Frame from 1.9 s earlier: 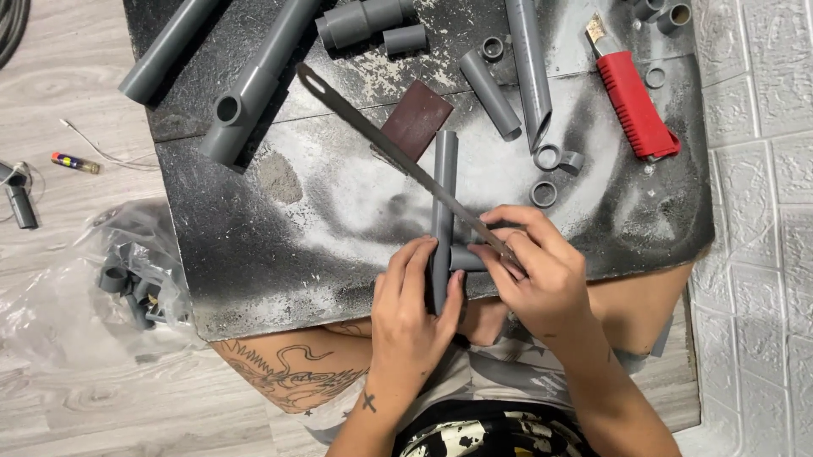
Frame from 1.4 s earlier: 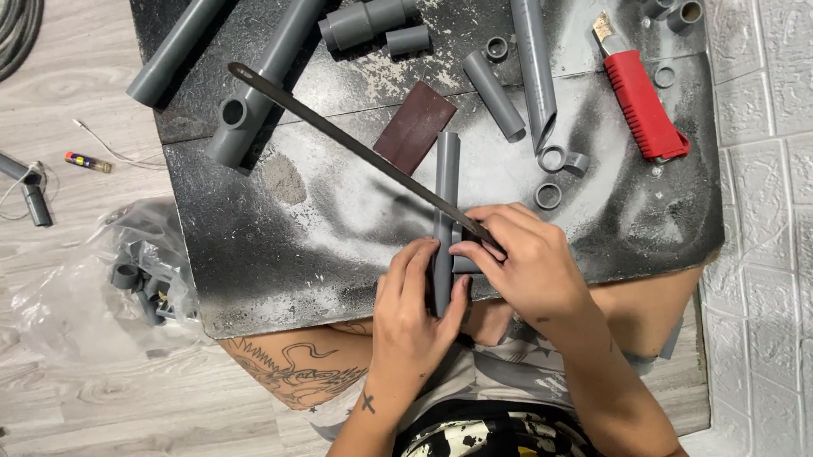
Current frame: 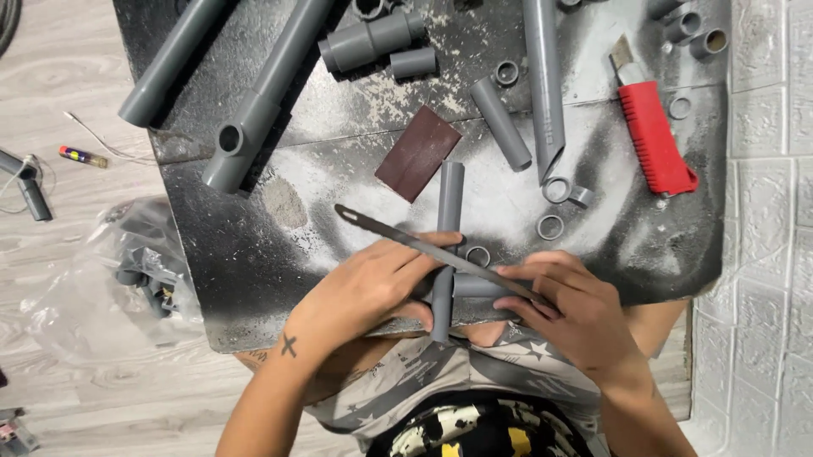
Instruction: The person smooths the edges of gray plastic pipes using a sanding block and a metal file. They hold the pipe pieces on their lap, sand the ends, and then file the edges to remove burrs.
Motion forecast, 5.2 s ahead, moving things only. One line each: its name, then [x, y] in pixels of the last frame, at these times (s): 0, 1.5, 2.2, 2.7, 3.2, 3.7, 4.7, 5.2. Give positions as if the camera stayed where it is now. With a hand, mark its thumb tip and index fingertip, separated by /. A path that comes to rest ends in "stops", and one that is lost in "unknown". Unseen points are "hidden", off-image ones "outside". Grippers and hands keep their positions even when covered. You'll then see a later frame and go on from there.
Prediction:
hacksaw blade: [445, 258] [450, 253] [449, 243] [449, 249] [441, 245] [430, 238] [742, 211] [710, 330]
short gray plastic pipe: [506, 286] [505, 286] [514, 278] [517, 279] [516, 279] [513, 276] [522, 274] [522, 274]
left hand: [437, 334]/[448, 257] [424, 313]/[471, 265] [443, 329]/[466, 266] [472, 336]/[463, 244] [488, 305]/[479, 241] [482, 294]/[475, 255] stops
right hand: [496, 304]/[551, 317] [499, 296]/[555, 320] [504, 287]/[556, 314] [508, 289]/[562, 318] [495, 287]/[547, 311] [492, 287]/[544, 313] [596, 287]/[571, 301] [495, 265]/[495, 260]

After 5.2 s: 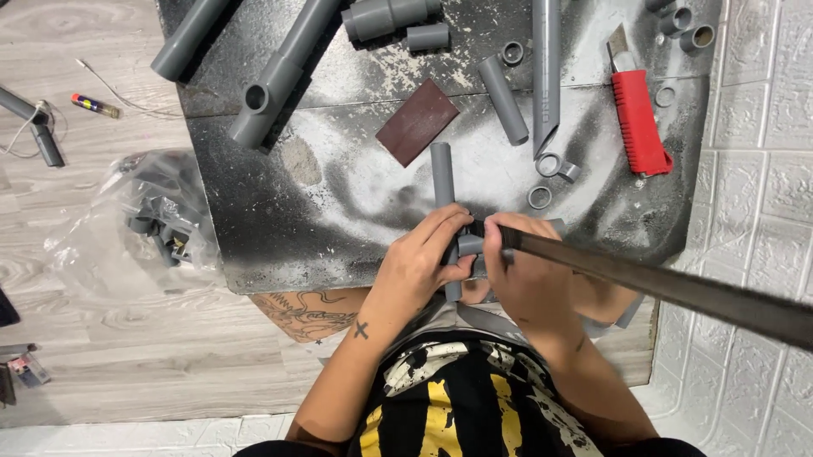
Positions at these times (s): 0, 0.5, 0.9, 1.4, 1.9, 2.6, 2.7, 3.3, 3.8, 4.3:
hacksaw blade: [661, 284] [637, 297] [557, 199] [512, 213] [671, 183] [654, 255] [651, 259] [633, 322] [633, 327] [624, 350]
left hand: [476, 254]/[473, 216] [477, 259]/[469, 221] [475, 254]/[472, 223] [481, 265]/[464, 224] [484, 280]/[471, 223] [486, 264]/[474, 221] [487, 263]/[476, 219] [478, 254]/[466, 229] [483, 262]/[463, 232] [487, 269]/[463, 232]
right hand: [489, 226]/[489, 222] [478, 229]/[481, 228] [544, 251]/[531, 261] [527, 313]/[541, 260] [596, 300]/[605, 283] [496, 223]/[500, 207] [495, 223]/[499, 212] [479, 237]/[483, 234] [489, 237]/[494, 238] [484, 245]/[487, 250]

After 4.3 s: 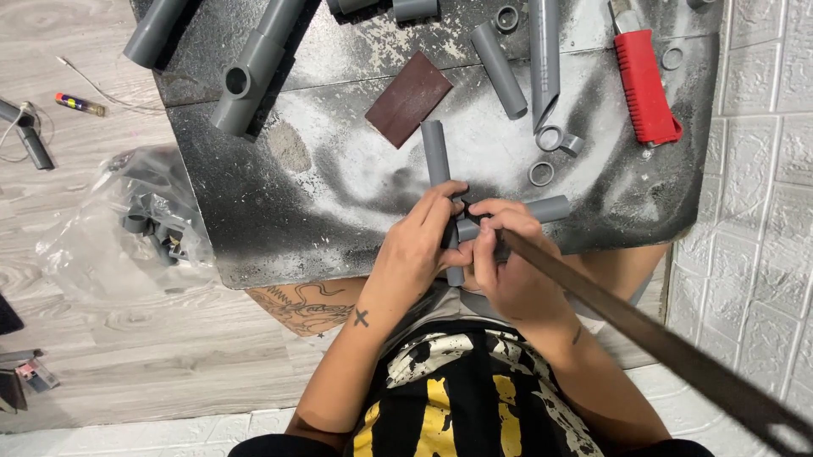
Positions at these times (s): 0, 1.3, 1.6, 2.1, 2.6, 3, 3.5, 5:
hacksaw blade: [635, 328] [477, 250] [482, 267] [481, 271] [483, 272] [477, 235] [470, 192] [631, 185]
long gray plastic pipe: [443, 203] [445, 208] [443, 213] [441, 213] [443, 211] [447, 210] [458, 209] [281, 30]
short gray plastic pipe: [514, 218] [514, 218] [514, 218] [514, 218] [514, 218] [514, 218] [516, 231] [549, 253]
left hand: [487, 250]/[461, 213] [479, 240]/[452, 220] [476, 239]/[452, 225] [473, 243]/[453, 226] [470, 243]/[456, 219] [477, 240]/[457, 219] [484, 251]/[479, 187] [287, 112]/[295, 95]
right hand: [483, 224]/[486, 229] [508, 345]/[506, 353] [512, 373]/[510, 351] [517, 368]/[522, 362] [514, 373]/[516, 358] [548, 315]/[550, 324] [515, 246]/[538, 247] [549, 262]/[592, 270]

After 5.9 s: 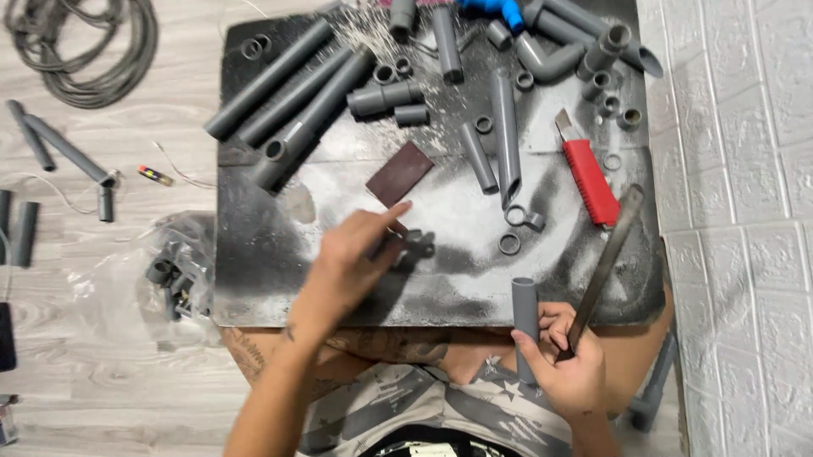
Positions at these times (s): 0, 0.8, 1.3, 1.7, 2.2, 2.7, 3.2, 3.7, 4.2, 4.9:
hacksaw blade: [602, 270] [551, 262] [551, 262] [549, 259] [551, 260] [491, 258] [462, 216] [581, 281] [606, 316] [578, 263]
short gray plastic pipe: [526, 330] [491, 322] [491, 322] [490, 323] [493, 323] [403, 308] [356, 273] [378, 271] stops
small gray plastic ring: [413, 236] [413, 236] [413, 236] [413, 236] [413, 236] [413, 236] [398, 245] [453, 281] [458, 292] [450, 291]
left hand: [400, 245]/[406, 206] [426, 265]/[425, 232] [425, 262]/[424, 232] [430, 262]/[430, 234] [366, 257]/[373, 268] [407, 307]/[405, 284] [379, 280]/[381, 256] [421, 291]/[425, 269] [456, 310]/[457, 284] [451, 305]/[449, 283]
right hand: [523, 336]/[561, 353] [483, 331]/[518, 346] [482, 329]/[518, 345] [482, 329]/[521, 345] [483, 331]/[524, 348] [427, 346]/[477, 342] [425, 263]/[433, 263] [459, 300]/[492, 338] [461, 314]/[500, 354] [498, 326]/[518, 355]

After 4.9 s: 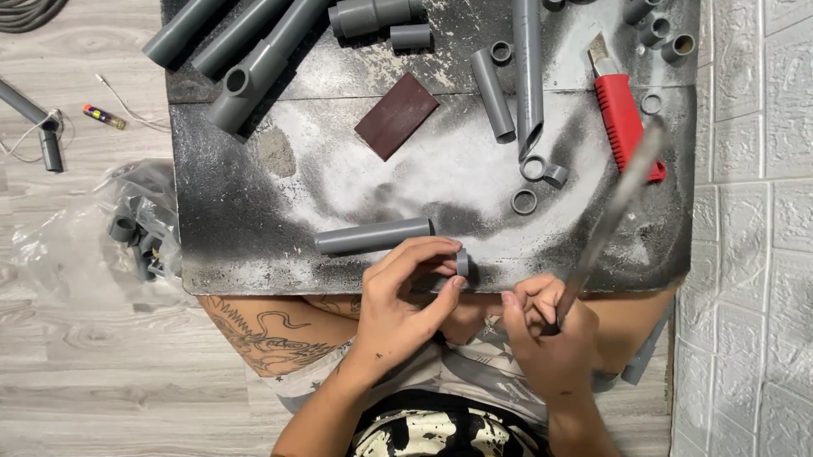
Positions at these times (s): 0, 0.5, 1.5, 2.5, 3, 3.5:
hacksaw blade: [606, 226] [615, 221] [424, 217] [421, 214] [418, 215] [405, 209]
small gray plastic ring: [462, 264] [546, 256] [578, 240] stops
left hand: [460, 277]/[458, 252] [545, 274]/[548, 236] [406, 225]/[402, 213] [412, 227]/[409, 214] [409, 227]/[409, 213] [404, 228]/[405, 219]
right hand: [508, 295]/[530, 327] [594, 303]/[574, 289] [432, 312]/[438, 322] [426, 309]/[435, 299] stops

